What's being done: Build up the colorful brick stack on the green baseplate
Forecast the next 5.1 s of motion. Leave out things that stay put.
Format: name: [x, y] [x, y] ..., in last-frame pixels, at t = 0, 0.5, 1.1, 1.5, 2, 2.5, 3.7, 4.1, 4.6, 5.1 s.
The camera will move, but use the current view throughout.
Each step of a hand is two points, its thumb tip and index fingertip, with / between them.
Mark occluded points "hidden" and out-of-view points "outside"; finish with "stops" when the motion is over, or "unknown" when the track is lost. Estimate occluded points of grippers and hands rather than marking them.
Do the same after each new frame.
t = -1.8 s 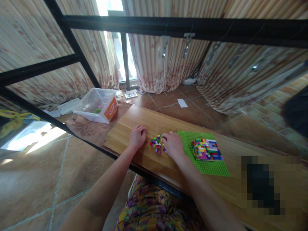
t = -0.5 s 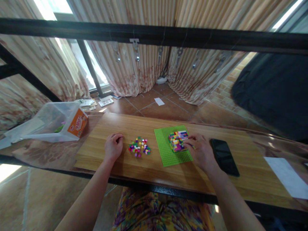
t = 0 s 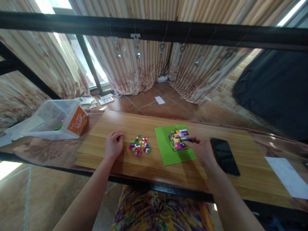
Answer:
small toy brick: hidden hidden [133, 140] [138, 138] [181, 147] [181, 144] [183, 144] [183, 143] hidden hidden
right hand: [185, 141]/[185, 138] [184, 141]/[184, 138] [134, 142]/[133, 142] [139, 138]/[138, 139] [181, 150]/[181, 146] [182, 145]/[182, 144] [184, 143]/[189, 138] [183, 142]/[186, 137] [179, 150]/[180, 147] [134, 150]/[133, 152]

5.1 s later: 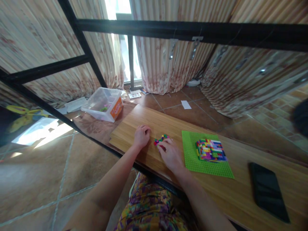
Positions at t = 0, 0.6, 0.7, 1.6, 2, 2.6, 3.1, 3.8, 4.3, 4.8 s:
small lime green brick: hidden hidden [157, 146] [207, 165] [220, 163] [211, 154] [195, 158] [170, 152] stops
small magenta brick: hidden hidden hidden hidden hidden hidden hidden hidden [163, 148] [209, 157]
right hand: [159, 146]/[157, 146] [159, 146]/[159, 145] [158, 146]/[159, 145] [209, 168]/[207, 165] [222, 165]/[222, 163] [213, 155]/[210, 153] [199, 161]/[196, 158] [172, 154]/[170, 151] [165, 148]/[163, 147] [211, 161]/[207, 156]

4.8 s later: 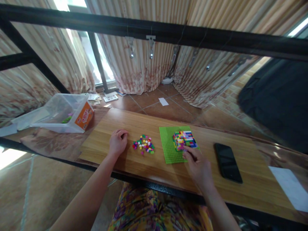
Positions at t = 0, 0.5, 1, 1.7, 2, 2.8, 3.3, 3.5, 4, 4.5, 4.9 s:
small lime green brick: [152, 152] [152, 152] [152, 152] [152, 152] [152, 152] [151, 155] [151, 157] [151, 157] [153, 157] [182, 146] [182, 145]
right hand: [185, 152]/[182, 148] [186, 144]/[185, 144] [187, 147]/[184, 144] [191, 153]/[191, 146] [167, 161]/[163, 158] [153, 156]/[153, 159] [154, 159]/[153, 161] [154, 159]/[152, 161] [155, 158]/[153, 159] [183, 146]/[185, 148] [183, 144]/[183, 145]

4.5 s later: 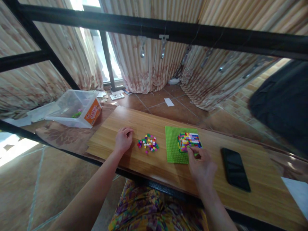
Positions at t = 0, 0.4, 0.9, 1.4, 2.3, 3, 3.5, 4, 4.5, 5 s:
small dark brick: hidden hidden hidden hidden [153, 153] [156, 155] [191, 155] [193, 149] [196, 148] [197, 147]
right hand: [189, 148]/[190, 150] [189, 146]/[188, 147] [188, 149]/[187, 145] [173, 154]/[171, 151] [154, 155]/[152, 155] [158, 155]/[155, 157] [191, 158]/[190, 156] [196, 150]/[194, 149] [198, 151]/[195, 149] [198, 147]/[200, 146]

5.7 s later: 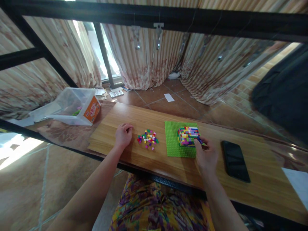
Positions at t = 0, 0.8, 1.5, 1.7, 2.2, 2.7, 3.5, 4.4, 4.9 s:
small light pink brick: [153, 148] [153, 148] [190, 143] [191, 142] [191, 142] hidden hidden hidden hidden
small pink brick: hidden hidden hidden hidden hidden hidden [152, 144] [156, 146] [189, 144]
right hand: [197, 140]/[199, 138] [154, 149]/[152, 151] [192, 143]/[191, 142] [193, 142]/[192, 142] [193, 140]/[193, 142] [192, 148]/[190, 148] [153, 144]/[153, 145] [158, 147]/[154, 147] [191, 146]/[188, 144]

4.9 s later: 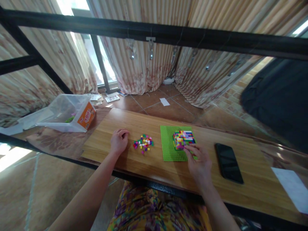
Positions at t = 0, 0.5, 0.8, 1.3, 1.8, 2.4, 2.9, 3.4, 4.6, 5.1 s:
small yellow brick: [149, 149] [149, 149] [149, 149] [149, 149] [148, 149] [165, 153] [183, 146] [184, 145] [185, 143] hidden
right hand: [186, 150]/[184, 148] [186, 146]/[185, 145] [187, 147]/[184, 146] [179, 151]/[178, 148] [149, 150]/[147, 151] [167, 155]/[164, 155] [184, 148]/[183, 146] [186, 147]/[184, 146] [188, 144]/[191, 140] [186, 143]/[186, 140]

